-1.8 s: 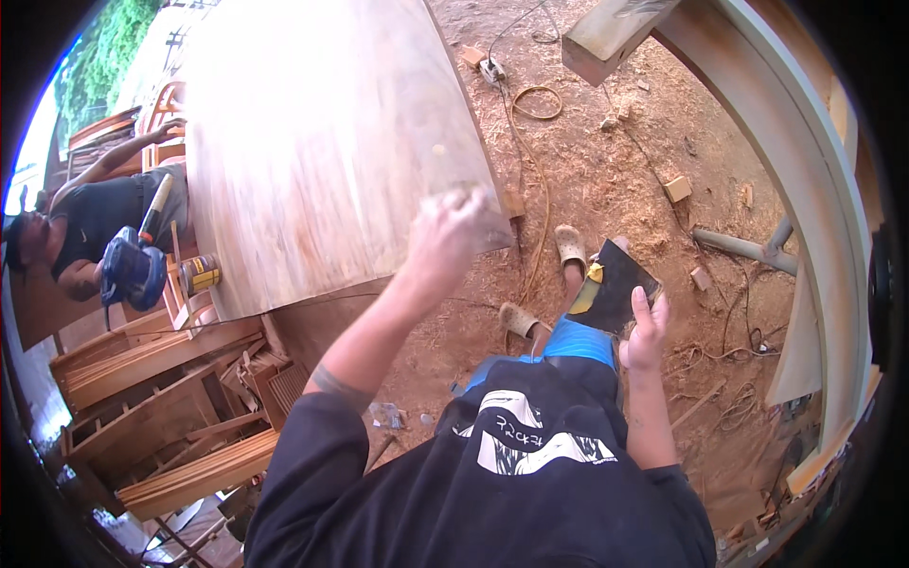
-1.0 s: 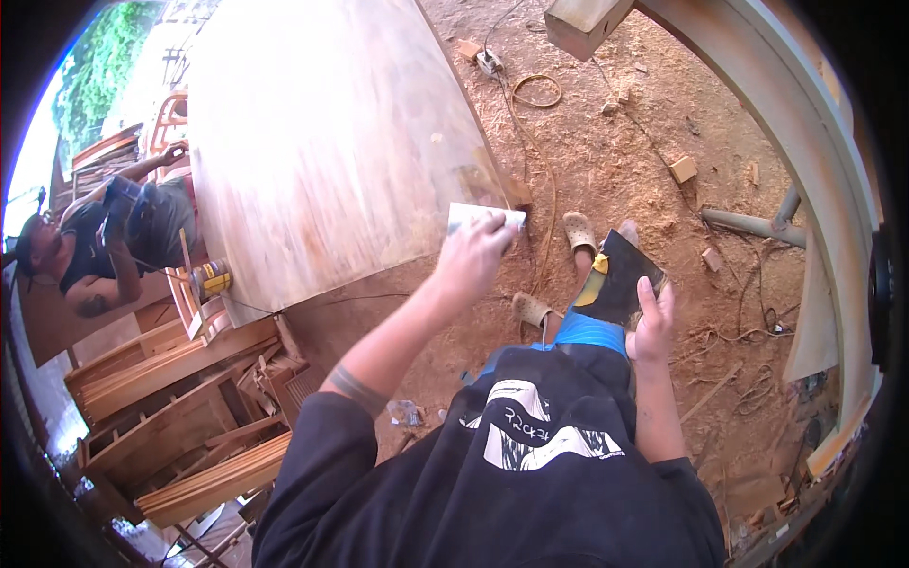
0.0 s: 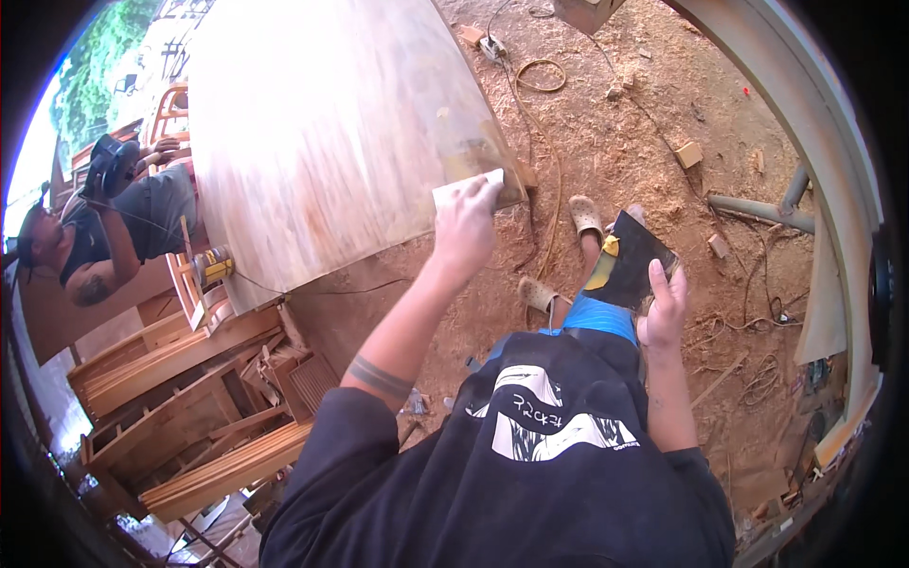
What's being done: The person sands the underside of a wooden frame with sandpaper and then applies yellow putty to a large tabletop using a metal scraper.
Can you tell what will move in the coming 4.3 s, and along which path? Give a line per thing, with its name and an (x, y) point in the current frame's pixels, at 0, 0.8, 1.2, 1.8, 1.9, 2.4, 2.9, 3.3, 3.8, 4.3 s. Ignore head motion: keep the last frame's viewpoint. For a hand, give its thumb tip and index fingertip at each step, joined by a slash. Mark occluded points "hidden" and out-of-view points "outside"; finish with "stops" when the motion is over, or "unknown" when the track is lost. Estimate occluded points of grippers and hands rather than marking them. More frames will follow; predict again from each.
small metal scraper: (469, 192) (488, 180) (510, 209) (415, 185) (377, 170) (555, 184) (506, 310) (457, 311) (448, 339) hidden
wide dark scraper with yellow putty: (631, 263) (629, 264) (640, 265) (662, 281) (661, 284) (662, 270) (601, 236) (569, 270) (543, 265) (509, 156)
left hand: (480, 208)/(492, 180) (478, 188)/(484, 170) (487, 212)/(497, 192) (410, 190)/(424, 162) (382, 186)/(390, 163) (538, 195)/(552, 174) (520, 311)/(518, 271) (460, 328)/(459, 292) (449, 346)/(447, 314) (408, 230)/(451, 202)
right hand: (655, 258)/(649, 241) (655, 260)/(650, 241) (668, 262)/(664, 245) (686, 282)/(685, 265) (685, 283)/(684, 266) (686, 264)/(683, 245) (638, 232)/(632, 212) (604, 266)/(599, 240) (573, 260)/(573, 236) (535, 139)/(533, 127)

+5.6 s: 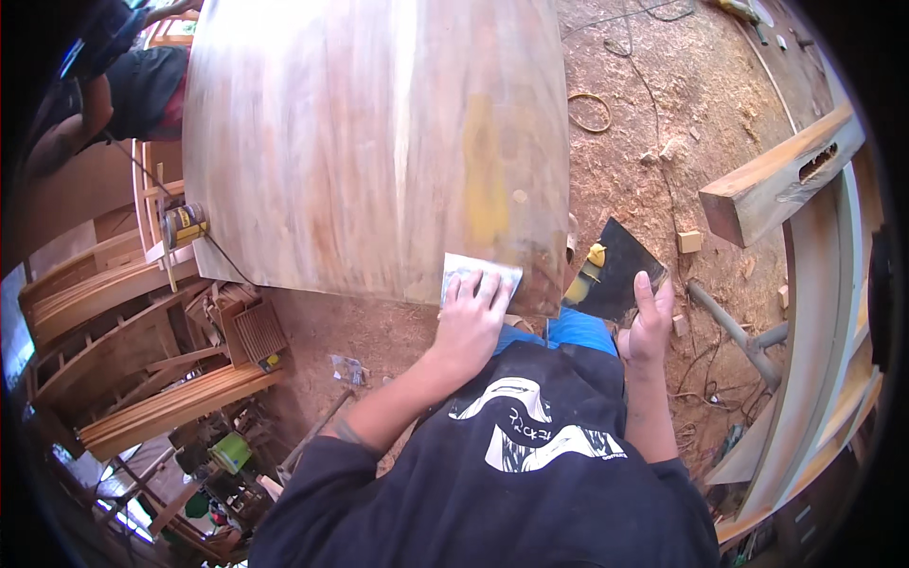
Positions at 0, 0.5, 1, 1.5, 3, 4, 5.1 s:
small metal scraper: (481, 278) (488, 104) (476, 299) outside outside outside (475, 165)
wide dark scraper with yellow putty: (614, 273) (622, 310) (580, 313) (610, 271) (601, 228) (606, 256) (615, 239)
left hand: (487, 302)/(505, 274) (463, 115)/(484, 104) (449, 298)/(474, 283) outside outside outside (487, 189)/(504, 165)
right hand: (640, 270)/(638, 250) (642, 308)/(643, 284) (605, 311)/(608, 284) (633, 263)/(630, 245) (625, 216)/(619, 203) (632, 248)/(629, 231) (639, 230)/(631, 214)

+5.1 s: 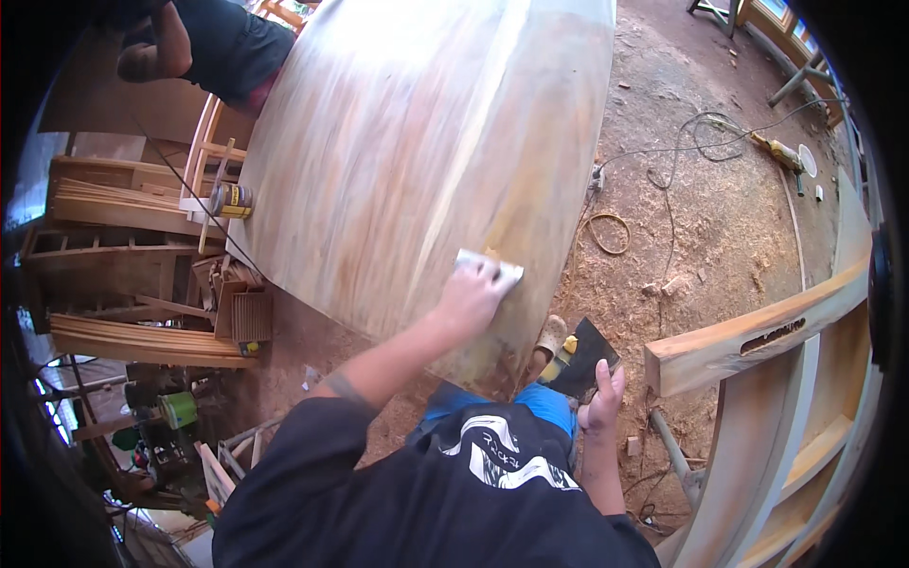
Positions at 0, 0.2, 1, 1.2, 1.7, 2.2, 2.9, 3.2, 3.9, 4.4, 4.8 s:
small metal scraper: (489, 268) (479, 325) (477, 250) (476, 253) (540, 130) (454, 366) (436, 346) (486, 154) (400, 387) (412, 445) (391, 429)
wide dark scraper with yellow putty: (579, 359) (577, 367) (572, 359) (567, 359) (572, 377) (565, 370) (553, 418) (553, 426) (528, 423) (494, 420) (474, 429)
left hand: (490, 291)/(510, 276) (457, 303)/(490, 303) (481, 278)/(497, 252) (472, 250)/(504, 242) (515, 129)/(533, 130) (435, 336)/(454, 330) (429, 327)/(454, 317) (459, 153)/(487, 145) (400, 396)/(412, 377) (418, 444)/(428, 424) (385, 440)/(400, 427)
right hand: (600, 358)/(601, 342) (598, 364)/(600, 347) (596, 361)/(601, 342) (593, 361)/(599, 342) (596, 376)/(597, 360) (589, 365)/(589, 348) (575, 417)/(579, 397) (575, 428)/(576, 407) (546, 425)/(551, 406) (512, 427)/(517, 412) (494, 434)/(499, 416)

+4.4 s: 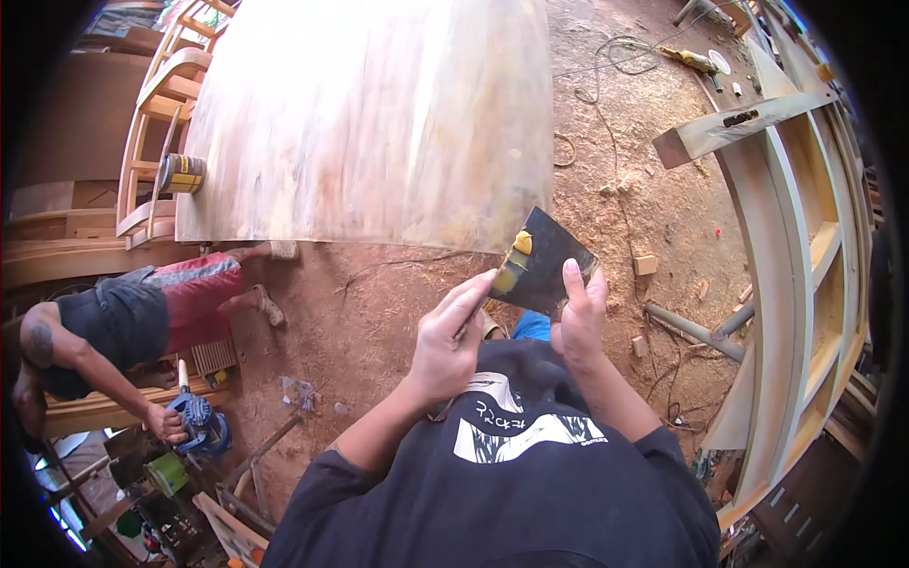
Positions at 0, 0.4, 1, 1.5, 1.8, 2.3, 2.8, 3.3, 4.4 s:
small metal scraper: (473, 312) (440, 305) (462, 288) (439, 316) (442, 286) (474, 325) (484, 324) (481, 294) hidden
wide dark scraper with yellow putty: (545, 264) (530, 278) (529, 287) (550, 262) (529, 291) (549, 266) (567, 264) (561, 278) (569, 269)
left hand: (478, 312)/(487, 269) (434, 328)/(452, 293) (459, 330)/(492, 298) (424, 321)/(438, 295) (431, 267)/(430, 243) (471, 302)/(481, 289) (479, 294)/(482, 298) (475, 274)/(478, 276) (436, 293)/(464, 271)
right hand: (569, 258)/(565, 247) (557, 269)/(552, 253) (545, 278)/(545, 262) (578, 252)/(570, 237) (551, 271)/(536, 254) (577, 259)/(568, 241) (595, 263)/(593, 246) (590, 277)/(593, 256) (593, 264)/(591, 250)

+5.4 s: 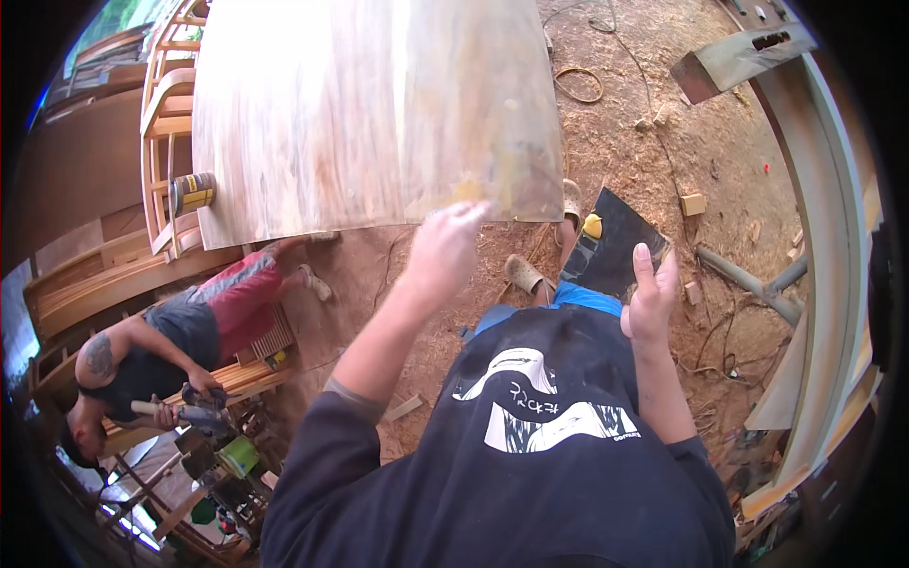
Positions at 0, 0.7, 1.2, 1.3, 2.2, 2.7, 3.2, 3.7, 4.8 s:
small metal scraper: (466, 213) (462, 213) (470, 234) (454, 182) (465, 213) (496, 226) (480, 190) (535, 118) (427, 323)
wide dark scraper with yellow putty: (615, 246) (637, 256) (651, 260) (653, 260) (653, 267) (649, 265) (648, 262) (665, 289) (609, 247)
left hand: (459, 227)/(485, 201) (467, 224)/(494, 205) (478, 243)/(495, 219) (466, 196)/(484, 175) (467, 232)/(488, 201) (507, 233)/(525, 211) (484, 211)/(498, 193) (582, 168)/(580, 163) (415, 323)/(424, 298)
right hand: (643, 240)/(643, 219) (665, 255)/(665, 233) (680, 261)/(677, 241) (683, 261)/(682, 239) (680, 269)/(680, 247) (679, 268)/(681, 243) (679, 265)/(678, 243) (692, 302)/(690, 286) (642, 241)/(638, 213)

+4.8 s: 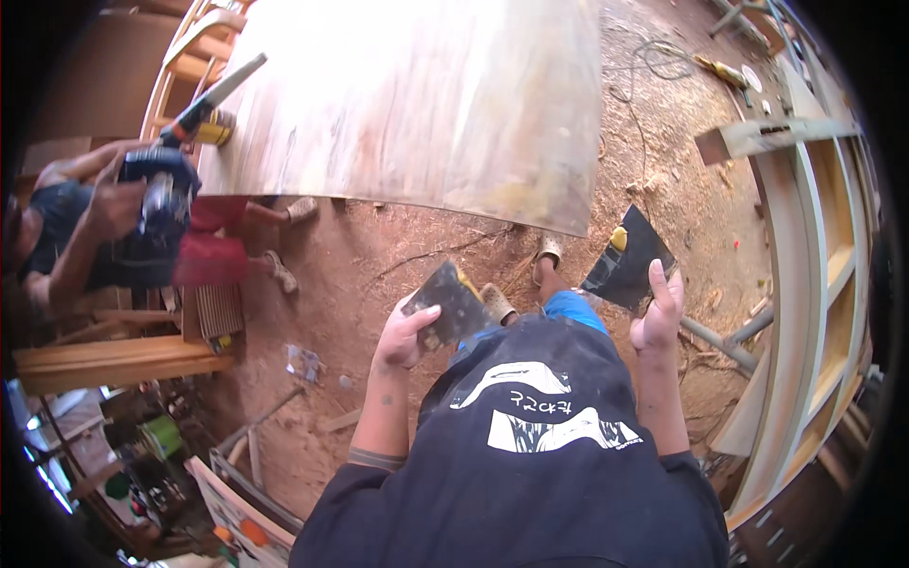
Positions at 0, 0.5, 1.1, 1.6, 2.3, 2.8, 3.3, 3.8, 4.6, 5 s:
small metal scraper: (447, 304) (379, 183) (368, 213) (409, 228) (491, 236) (461, 188) (437, 62) (576, 162) (497, 326) (514, 261)
wide dark scraper with yellow putty: (629, 260) (613, 264) (604, 235) (617, 237) (615, 228) (638, 239) (675, 279) (672, 287) (566, 262) (585, 247)
left hand: (437, 301)/(448, 280) (385, 201)/(378, 175) (380, 226)/(385, 202) (435, 232)/(434, 204) (474, 237)/(483, 215) (455, 194)/(466, 178) (450, 73)/(443, 71) (582, 182)/(589, 164) (505, 322)/(514, 288) (517, 304)/(545, 264)
right hand: (658, 256)/(655, 238) (638, 255)/(633, 238) (631, 222)/(621, 211) (638, 228)/(633, 212) (638, 219)/(633, 205) (664, 237)/(661, 221) (702, 284)/(700, 270) (697, 294)/(696, 278) (594, 258)/(592, 238) (612, 237)/(610, 219)

